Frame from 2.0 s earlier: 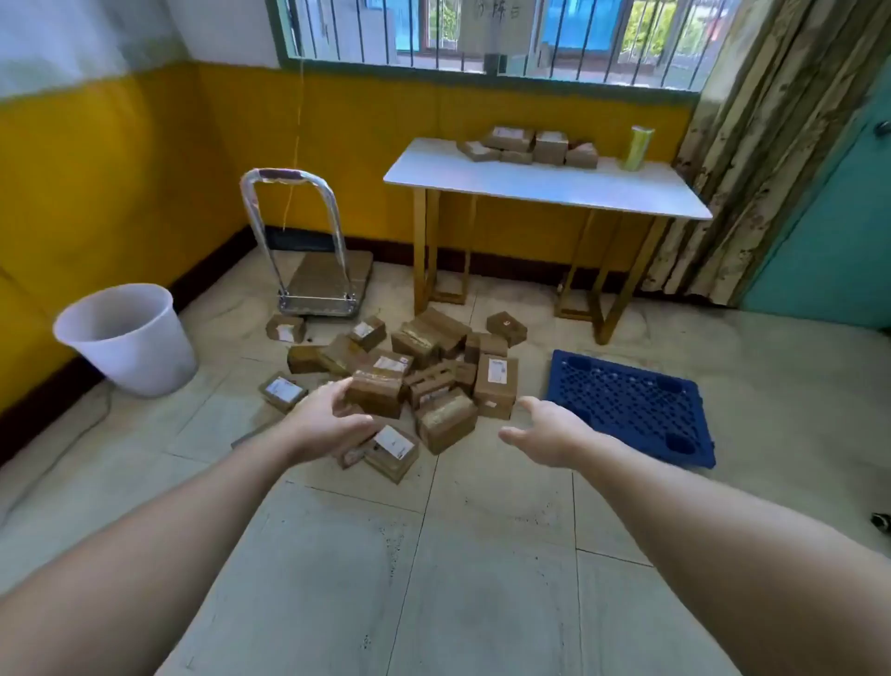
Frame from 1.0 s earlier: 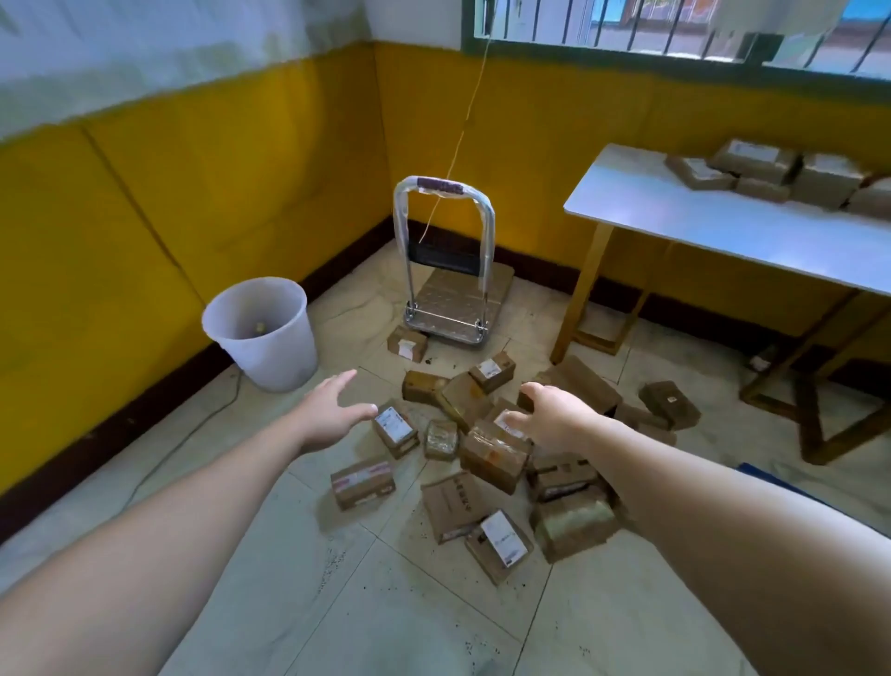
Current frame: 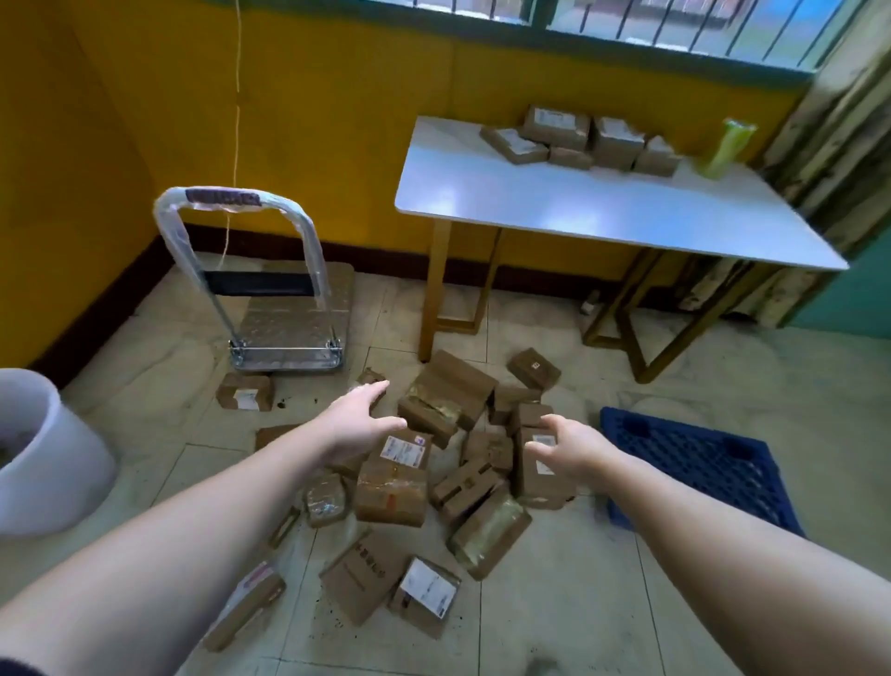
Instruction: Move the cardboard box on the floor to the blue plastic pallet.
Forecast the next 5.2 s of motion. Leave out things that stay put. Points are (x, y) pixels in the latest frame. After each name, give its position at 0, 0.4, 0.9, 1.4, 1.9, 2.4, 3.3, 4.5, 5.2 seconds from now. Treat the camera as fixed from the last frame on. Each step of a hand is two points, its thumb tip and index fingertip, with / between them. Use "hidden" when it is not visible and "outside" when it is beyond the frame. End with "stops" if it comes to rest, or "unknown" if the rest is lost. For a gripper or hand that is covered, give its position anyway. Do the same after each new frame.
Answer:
large cardboard box with red-stamped white label: (540, 467) (540, 467) (540, 467) (540, 467) (546, 462) (578, 448) (651, 432) (653, 421) (653, 421)
left hand: (405, 417)/(387, 376) (579, 422)/(547, 387) (606, 410)/(575, 384) (594, 441)/(575, 432) (553, 481)/(537, 469) (583, 461)/(566, 448) (647, 446)/(643, 426) (581, 418)/(549, 405) (500, 423)/(464, 410)
right hand: (521, 443)/(540, 412) (668, 439)/(679, 414) (686, 428)/(689, 409) (641, 440)/(642, 427) (578, 478)/(575, 472) (606, 466)/(611, 454) (673, 451)/(684, 438) (642, 408)/(643, 389) (567, 392)/(564, 372)

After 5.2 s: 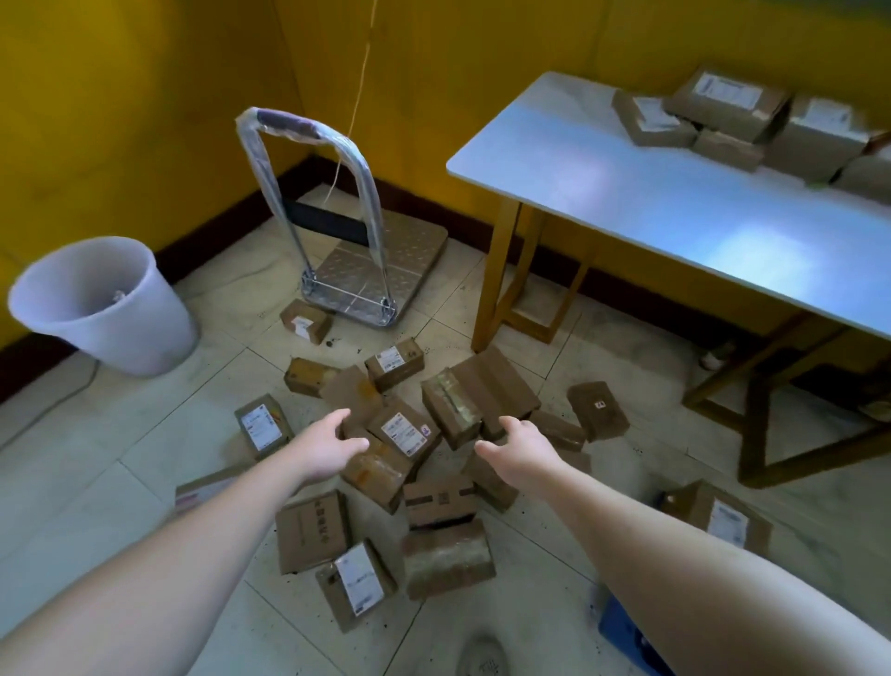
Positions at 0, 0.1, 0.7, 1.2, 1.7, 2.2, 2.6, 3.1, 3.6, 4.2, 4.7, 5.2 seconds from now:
flat cardboard box with dark side stripe and white label: (440, 502) (440, 502) (440, 502) (434, 497) (436, 460) (531, 449) outside outside outside outside (790, 584) (742, 581)
left hand: (365, 437)/(346, 407) (369, 430)/(351, 402) (372, 462)/(356, 450) (414, 492)/(401, 482) (403, 469)/(387, 452) (475, 399)/(465, 402) outside/(865, 573) outside outside outside (761, 594)/(754, 550) (721, 596)/(725, 560)
right hand: (475, 437)/(503, 412) (474, 434)/(500, 411) (443, 458)/(466, 437) (450, 487)/(462, 481) (463, 465)/(477, 453) (617, 440)/(619, 468) outside outside outside outside (828, 618)/(818, 616) (770, 618)/(763, 618)

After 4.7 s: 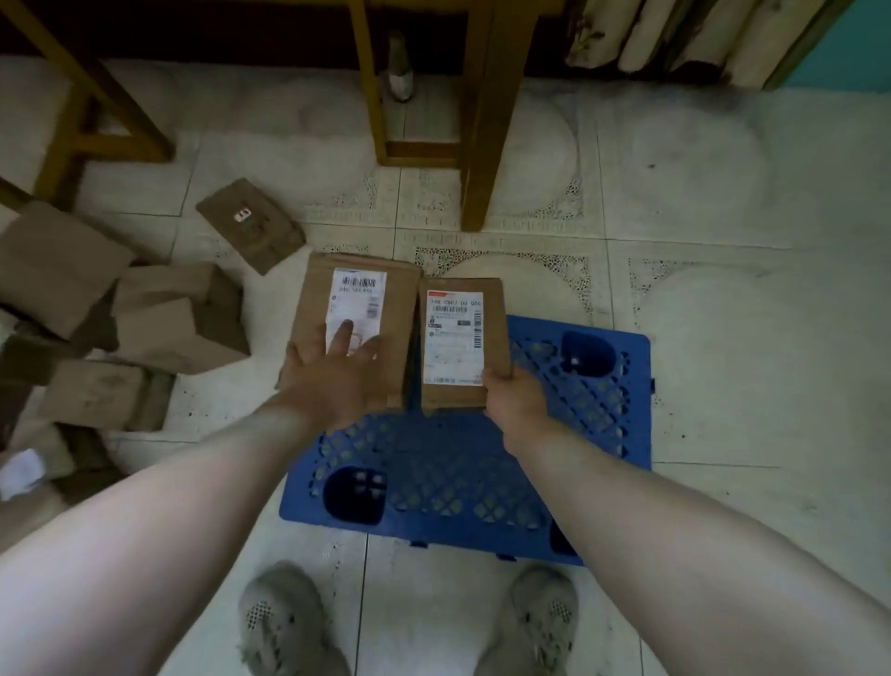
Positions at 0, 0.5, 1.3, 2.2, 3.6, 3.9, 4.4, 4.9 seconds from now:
flat cardboard box with dark side stripe and white label: (462, 343) (447, 361) (438, 355) stops
narrow cardboard box with barcode label and red sticker: (181, 336) (181, 336) (181, 336) (181, 336) (59, 343) outside (265, 417) (481, 394)
left hand: (386, 387)/(376, 328) (378, 407)/(378, 356) (26, 427)/(2, 358) outside (14, 375)/(30, 365) outside (218, 488)/(232, 395) (327, 436)/(325, 367)
right hand: (486, 367)/(482, 369) (463, 394)/(467, 394) (207, 345)/(274, 321) outside (78, 362)/(111, 341) outside (299, 480)/(342, 430) (504, 443)/(530, 410)

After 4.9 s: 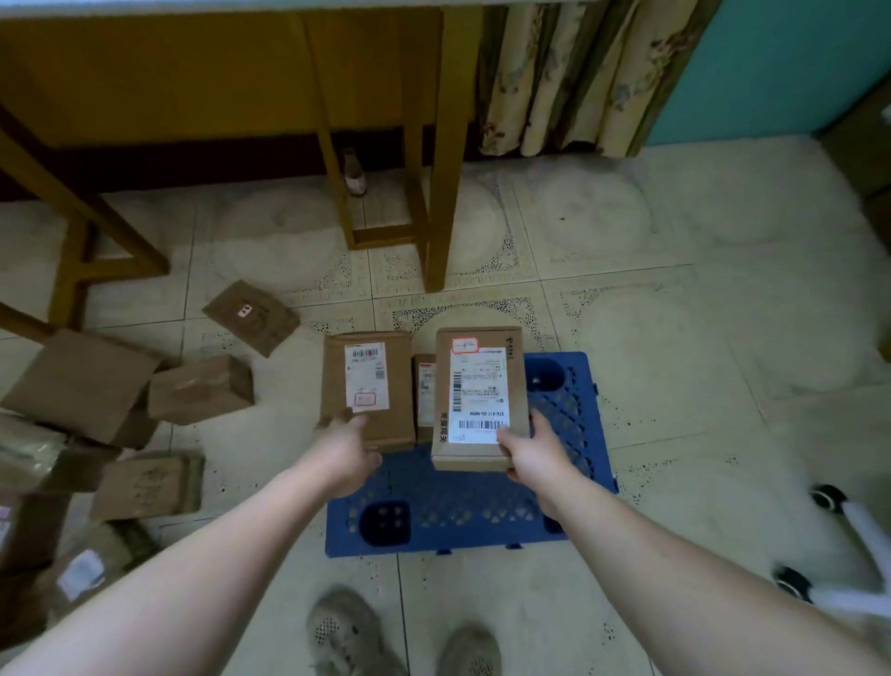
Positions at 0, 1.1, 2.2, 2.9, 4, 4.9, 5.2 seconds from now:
narrow cardboard box with barcode label and red sticker: (479, 397) (443, 377) (436, 367) stops
plain cardboard box with yellow-green tape: (112, 623) (112, 623) (112, 623) (112, 623) outside (506, 495) (554, 476)
left hand: (378, 449)/(364, 403) (415, 437)/(416, 393) outside outside outside (432, 498)/(426, 475) (490, 441)/(477, 419)
right hand: (500, 427)/(512, 404) (454, 400)/(468, 389) (30, 547)/(97, 500) (0, 604)/(57, 557) outside/(47, 564) (594, 504)/(606, 501) (632, 464)/(647, 469)

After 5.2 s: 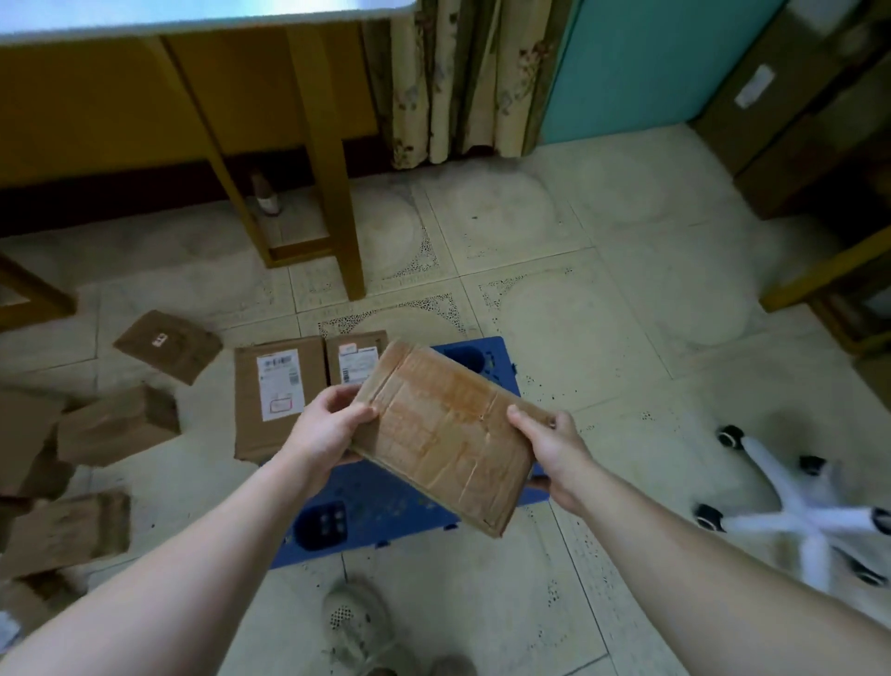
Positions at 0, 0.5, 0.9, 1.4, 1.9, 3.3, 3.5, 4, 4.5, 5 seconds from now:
plain cardboard box with yellow-green tape: (448, 433) (452, 353) (454, 340) (433, 361) (425, 365) (433, 342) stops
small taped cardboard box with blue-marked label: (117, 425) (117, 425) (117, 425) (117, 425) (117, 425) (117, 425) (117, 425) (108, 418) (149, 418) (56, 426)
left hand: (375, 405)/(366, 389) (430, 351)/(411, 322) (443, 353)/(416, 329) (418, 385)/(395, 356) (405, 394)/(381, 363) outside outside (7, 438)/(0, 431) (82, 420)/(77, 421) outside
right hand: (505, 407)/(524, 412) (490, 362)/(502, 358) (490, 347)/(492, 341) (465, 372)/(468, 367) (454, 385)/(459, 380) outside/(40, 482) (6, 445)/(54, 417) (73, 396)/(113, 382) (123, 407)/(148, 393) (40, 402)/(84, 391)

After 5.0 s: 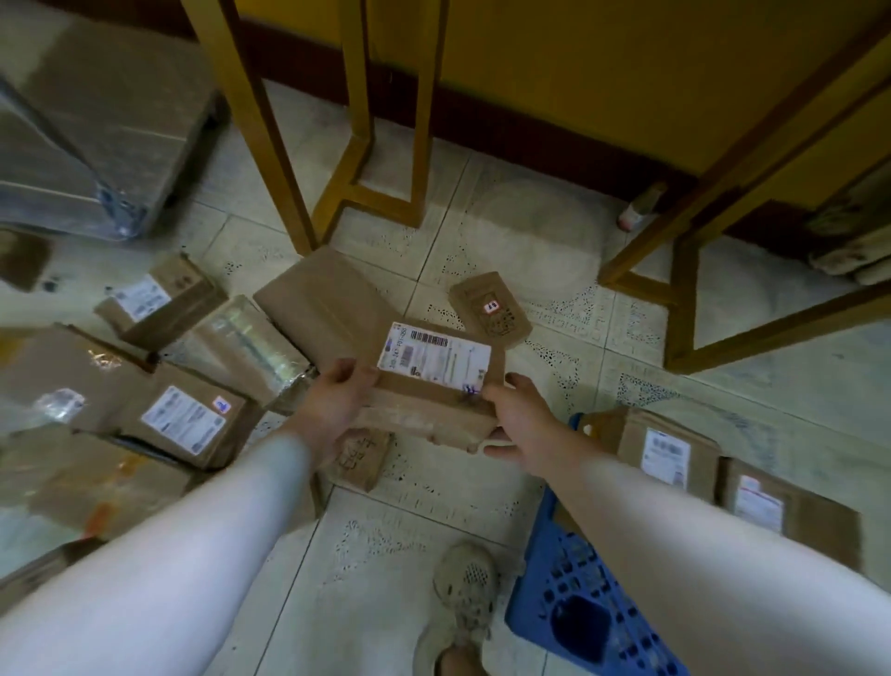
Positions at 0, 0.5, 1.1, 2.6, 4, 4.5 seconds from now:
small taped cardboard box with blue-marked label: (432, 383) (445, 529) outside outside hidden hidden
cardboard box with crossed orange tape: (104, 488) (104, 488) (104, 488) (104, 488) (99, 484) (5, 504)
left hand: (373, 364)/(374, 365) (359, 513)/(355, 452) outside/(570, 639) outside/(165, 616) (85, 498)/(101, 499) outside
right hand: (476, 383)/(495, 379) (491, 612)/(522, 587) outside outside/(449, 607) (138, 505)/(153, 472) (3, 537)/(52, 489)

